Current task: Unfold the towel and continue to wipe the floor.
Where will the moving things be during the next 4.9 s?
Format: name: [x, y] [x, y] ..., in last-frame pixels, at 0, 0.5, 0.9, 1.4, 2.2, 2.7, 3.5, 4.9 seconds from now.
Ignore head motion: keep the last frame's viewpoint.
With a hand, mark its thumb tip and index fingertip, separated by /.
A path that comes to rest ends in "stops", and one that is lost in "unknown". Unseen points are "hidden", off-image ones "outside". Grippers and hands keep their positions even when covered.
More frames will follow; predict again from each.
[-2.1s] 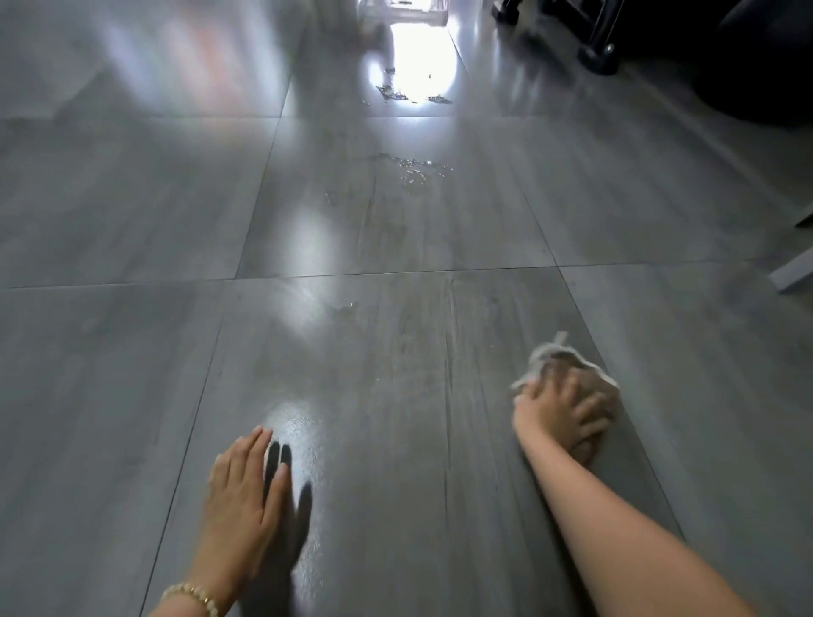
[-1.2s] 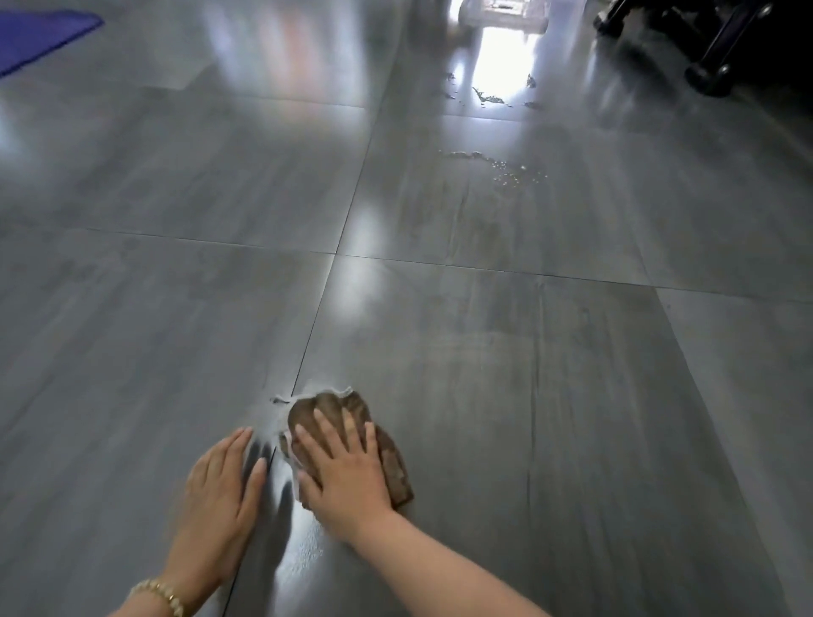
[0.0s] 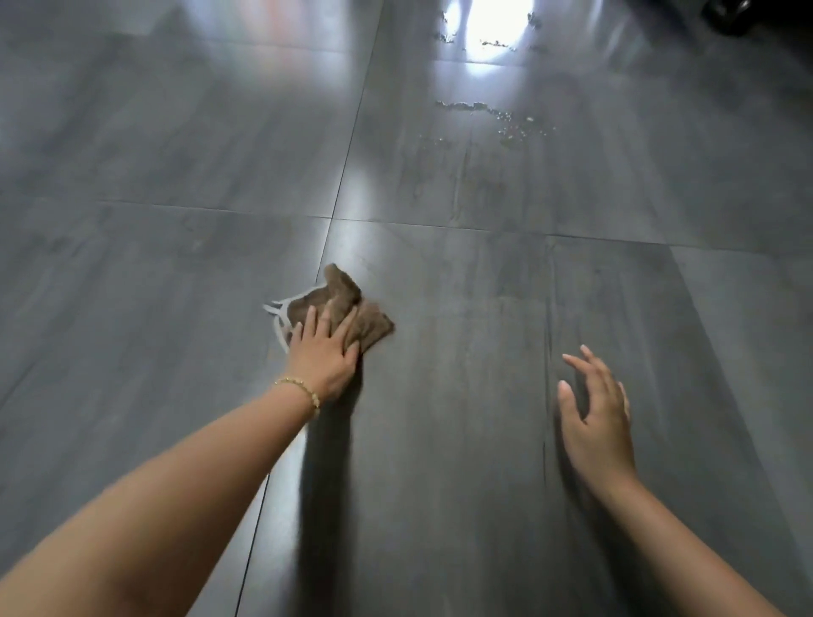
brown towel with white trim: [330, 318] [388, 332] [456, 378] [447, 374] [371, 276] [715, 320] [554, 282] [442, 235]
left hand: [359, 333]/[353, 302] [423, 359]/[420, 323] [405, 376]/[415, 354] [306, 332]/[311, 319] [318, 262]/[306, 255] [425, 255]/[410, 247] [418, 266]/[402, 251] [314, 250]/[289, 247]
right hand: [563, 386]/[563, 359] [616, 394]/[618, 372] [574, 405]/[571, 370] [444, 381]/[438, 336] [349, 300]/[333, 269] [672, 303]/[687, 317] [517, 288]/[518, 274] [425, 249]/[421, 238]

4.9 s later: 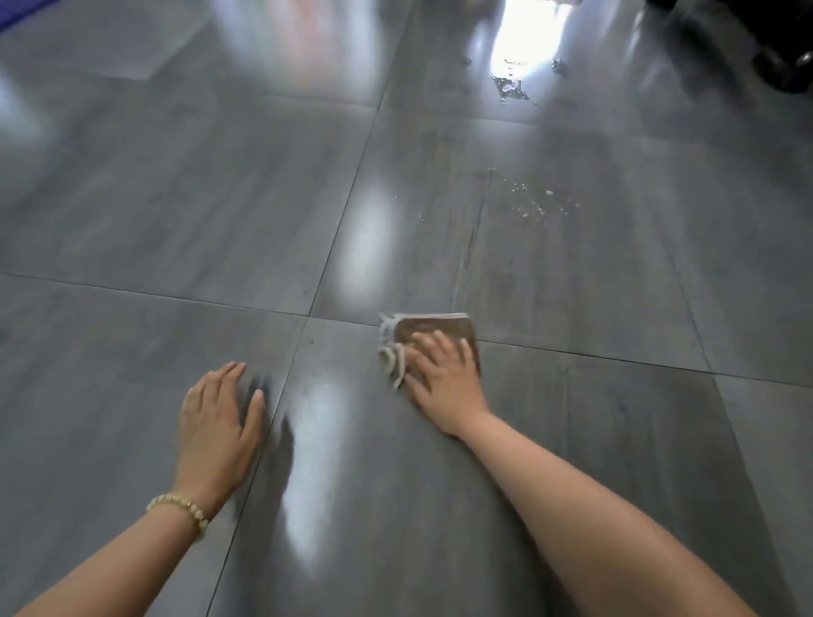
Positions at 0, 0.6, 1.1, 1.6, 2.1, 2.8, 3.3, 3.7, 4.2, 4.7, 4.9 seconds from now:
brown towel with white trim: [429, 351] [429, 309] [514, 364] [475, 445] [509, 485] [467, 483] [367, 460] [644, 355] [653, 323] [653, 305] [582, 285]
left hand: [262, 392]/[242, 371] [217, 392]/[205, 369] [293, 403]/[274, 378] [431, 423]/[400, 393] [443, 438]/[418, 409] [347, 493]/[324, 457] [295, 501]/[277, 471] [396, 340]/[367, 323] [411, 197]/[380, 196] [471, 216]/[452, 228] [423, 223]/[405, 227]
right hand: [406, 373]/[406, 348] [394, 319]/[401, 296] [478, 381]/[484, 353] [457, 496]/[438, 456] [486, 529]/[477, 486] [452, 536]/[433, 490] [354, 517]/[331, 477] [601, 371]/[605, 346] [606, 332]/[618, 304] [597, 311]/[626, 290] [527, 286]/[542, 271]

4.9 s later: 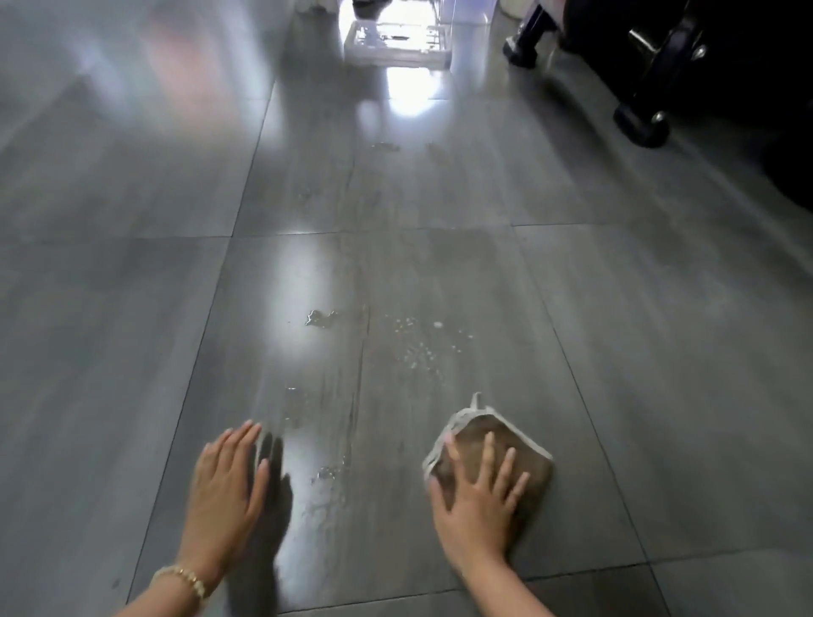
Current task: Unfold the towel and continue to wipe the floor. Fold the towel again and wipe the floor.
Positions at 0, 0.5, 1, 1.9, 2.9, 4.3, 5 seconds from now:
brown towel with white trim: [489, 468] [539, 458] [450, 445] [267, 427] [303, 397] [430, 410] [498, 455]
left hand: [271, 454]/[260, 435] [274, 475]/[263, 458] [205, 495]/[192, 465] [55, 585]/[53, 559] [109, 560]/[108, 532] [312, 438]/[289, 416] [435, 404]/[459, 411]
right hand: [425, 486]/[443, 447] [482, 463]/[495, 434] [398, 475]/[409, 432] [206, 456]/[207, 425] [249, 423]/[262, 394] [417, 450]/[405, 432] [531, 386]/[477, 410]

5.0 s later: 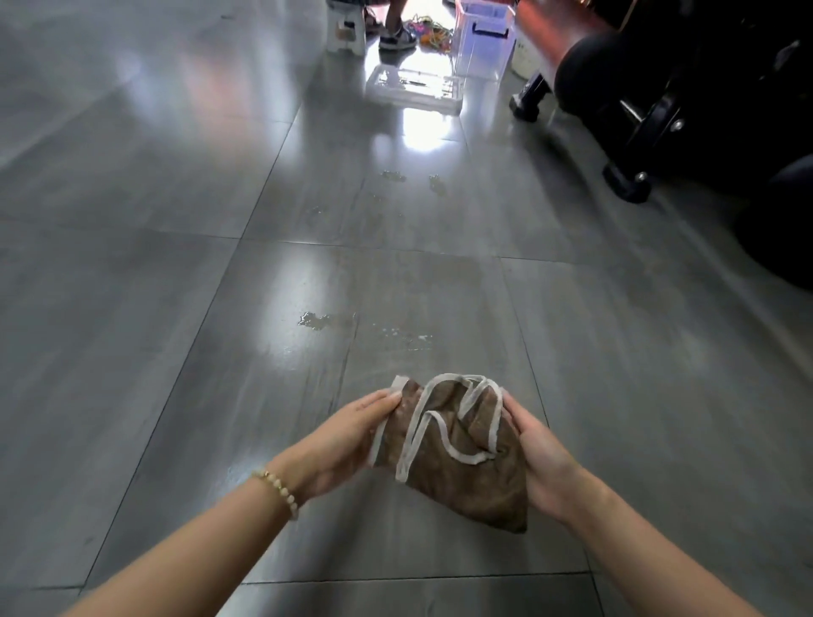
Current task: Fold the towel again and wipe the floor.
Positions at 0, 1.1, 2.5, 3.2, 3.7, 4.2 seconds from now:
brown towel with white trim: [455, 445] [395, 449] [394, 514] [385, 487] [395, 456] [387, 459]
left hand: [403, 394]/[425, 404] [406, 385]/[415, 392] [297, 457]/[295, 467] [363, 444]/[365, 449] [375, 411]/[391, 421] [393, 413]/[407, 403]
right hand: [489, 386]/[441, 404] [423, 393]/[405, 402] [493, 483]/[492, 487] [427, 422]/[412, 432] [405, 408]/[400, 407] [403, 418]/[397, 414]

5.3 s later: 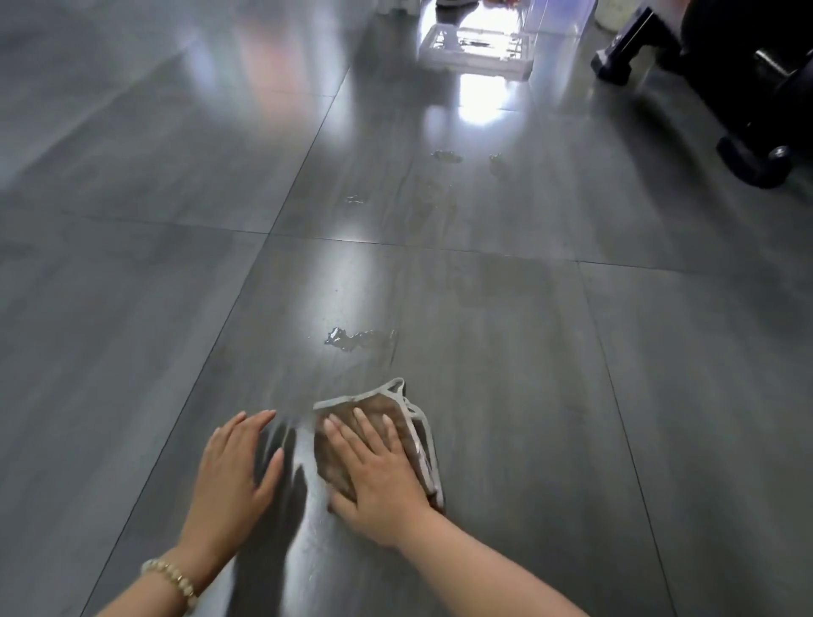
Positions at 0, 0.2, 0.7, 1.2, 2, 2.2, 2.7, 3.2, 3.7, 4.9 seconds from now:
brown towel with white trim: [376, 445] [574, 418] [471, 484] [519, 499] [526, 370] [429, 467] [401, 521] [349, 489] [298, 520] [347, 364]
left hand: [284, 451]/[273, 423] [272, 469]/[264, 437] [246, 510]/[236, 477] [313, 497]/[304, 463] [357, 454]/[338, 429] [327, 450]/[309, 424] [342, 465]/[334, 430] [257, 434]/[296, 452] [266, 480]/[286, 445] [202, 356]/[198, 342]
right hand: [332, 488]/[332, 425] [521, 420]/[538, 381] [439, 529]/[418, 475] [477, 530]/[465, 480] [482, 360]/[491, 328] [404, 507]/[382, 471] [339, 572]/[332, 561] [314, 504]/[307, 461] [345, 488]/[349, 448] [287, 400]/[288, 370]

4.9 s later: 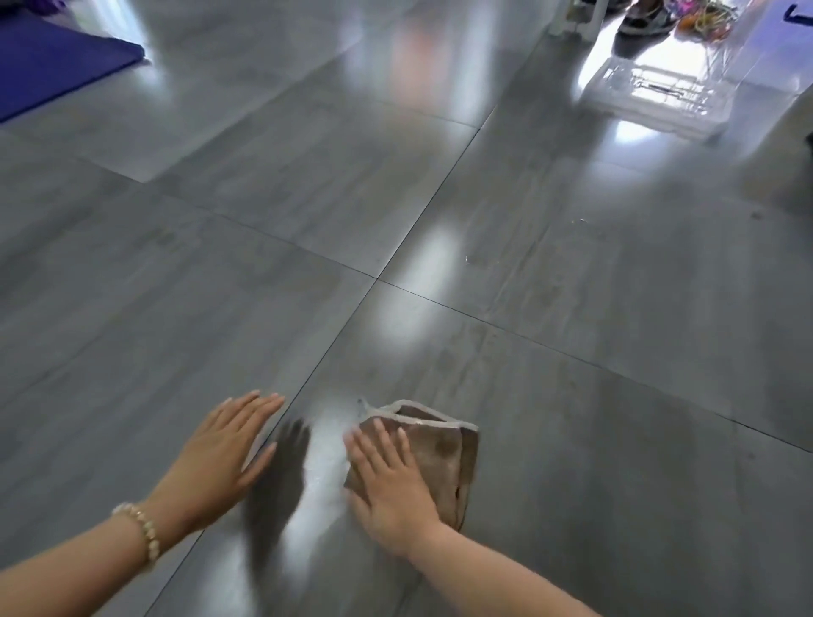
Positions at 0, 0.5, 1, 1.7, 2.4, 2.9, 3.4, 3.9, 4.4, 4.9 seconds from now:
brown towel with white trim: [417, 464] [452, 422] [356, 400] [311, 344] [502, 348] [497, 385] [579, 463] outside [576, 592] outside
left hand: [281, 437]/[281, 405] [265, 440]/[263, 413] [236, 458]/[235, 432] [264, 388]/[255, 367] [346, 408]/[337, 388] [423, 415]/[401, 399] [458, 440]/[435, 414] [427, 473]/[421, 439] [371, 500]/[370, 461] [358, 522]/[359, 469]
right hand: [347, 490]/[356, 446] [411, 422]/[424, 387] [315, 407]/[321, 374] [285, 357]/[288, 325] [464, 355]/[482, 328] [468, 396]/[476, 359] [536, 450]/[559, 421] outside [517, 587]/[551, 556] outside/[466, 583]

